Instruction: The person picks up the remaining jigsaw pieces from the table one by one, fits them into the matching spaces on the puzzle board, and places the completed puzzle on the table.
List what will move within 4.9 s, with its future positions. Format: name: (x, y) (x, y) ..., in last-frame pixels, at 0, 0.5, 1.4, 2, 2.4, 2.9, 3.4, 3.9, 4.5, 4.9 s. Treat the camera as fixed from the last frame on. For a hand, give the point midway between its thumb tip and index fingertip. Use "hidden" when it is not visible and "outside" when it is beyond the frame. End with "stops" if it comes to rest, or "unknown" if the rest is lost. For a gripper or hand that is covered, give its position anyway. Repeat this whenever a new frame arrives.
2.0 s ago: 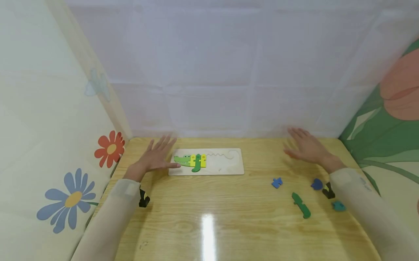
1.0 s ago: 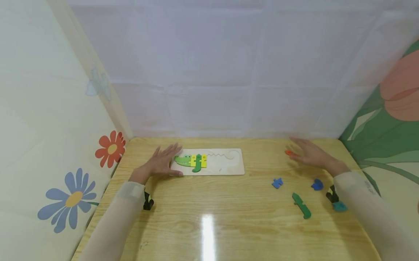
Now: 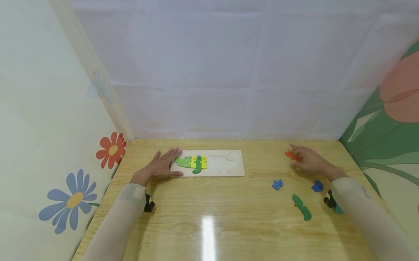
orange jigsaw piece: (293, 156) (291, 157) (289, 157) (288, 158) (287, 158) (286, 157) (284, 154) (279, 150) (272, 150) (269, 150)
right hand: (283, 154) (282, 157) (279, 158) (279, 158) (279, 158) (278, 157) (276, 154) (271, 151) (265, 150) (260, 151)

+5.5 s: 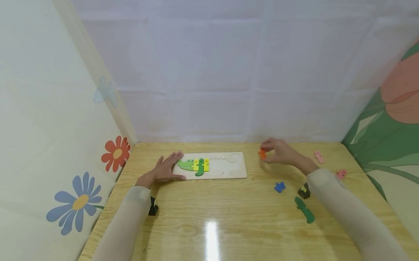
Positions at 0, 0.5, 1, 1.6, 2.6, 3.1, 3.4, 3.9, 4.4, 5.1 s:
orange jigsaw piece: (263, 154) (256, 154) (250, 156) (243, 158) (232, 158) (228, 158) (226, 159) (221, 161) (217, 162) (214, 163)
right hand: (254, 155) (248, 156) (242, 159) (234, 160) (224, 160) (219, 160) (217, 162) (213, 162) (208, 163) (205, 165)

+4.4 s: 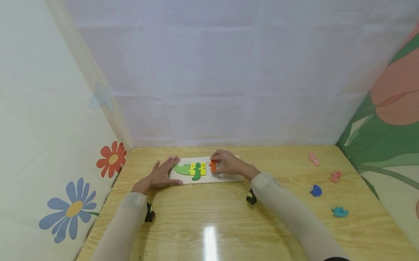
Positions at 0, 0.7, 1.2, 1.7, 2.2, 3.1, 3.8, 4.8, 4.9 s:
right hand: (204, 168) (201, 169) (200, 170) (198, 170) (198, 170) (199, 170) (200, 170) (213, 165) (214, 165)

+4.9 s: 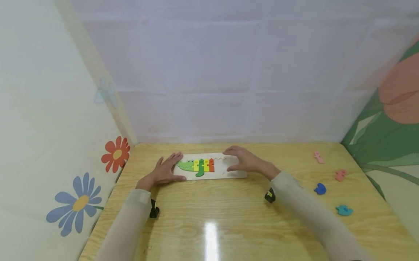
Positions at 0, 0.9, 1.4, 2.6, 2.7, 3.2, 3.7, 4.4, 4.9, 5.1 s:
right hand: (218, 162) (236, 160) (245, 159) (271, 152) (273, 152) (283, 150) (292, 149) (300, 152) (304, 155) (305, 156)

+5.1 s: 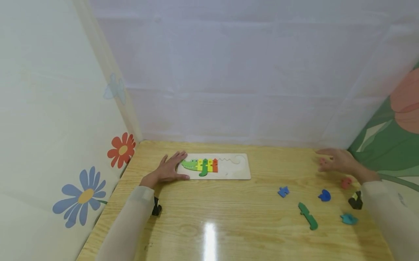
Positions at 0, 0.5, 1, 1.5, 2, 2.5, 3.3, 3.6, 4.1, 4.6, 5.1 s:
light pink jigsaw piece: (323, 163) (323, 163) (323, 163) (321, 165) (317, 166) (316, 165) (315, 166) (315, 166) (315, 166) (313, 165) (308, 165)
right hand: (310, 161) (311, 164) (312, 165) (310, 165) (306, 166) (306, 164) (306, 166) (306, 166) (307, 167) (304, 166) (299, 165)

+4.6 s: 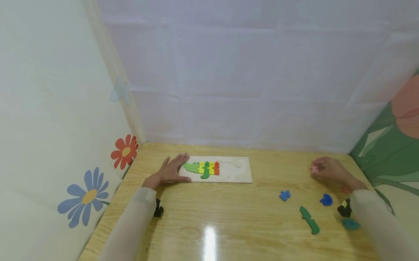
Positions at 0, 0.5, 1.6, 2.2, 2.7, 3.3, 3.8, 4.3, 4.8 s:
light pink jigsaw piece: (314, 169) (310, 168) (300, 168) (293, 168) (285, 168) (276, 169) (269, 170) (262, 170) (254, 169)
right hand: (305, 169) (300, 168) (290, 166) (284, 166) (277, 167) (267, 167) (260, 169) (253, 169) (245, 169)

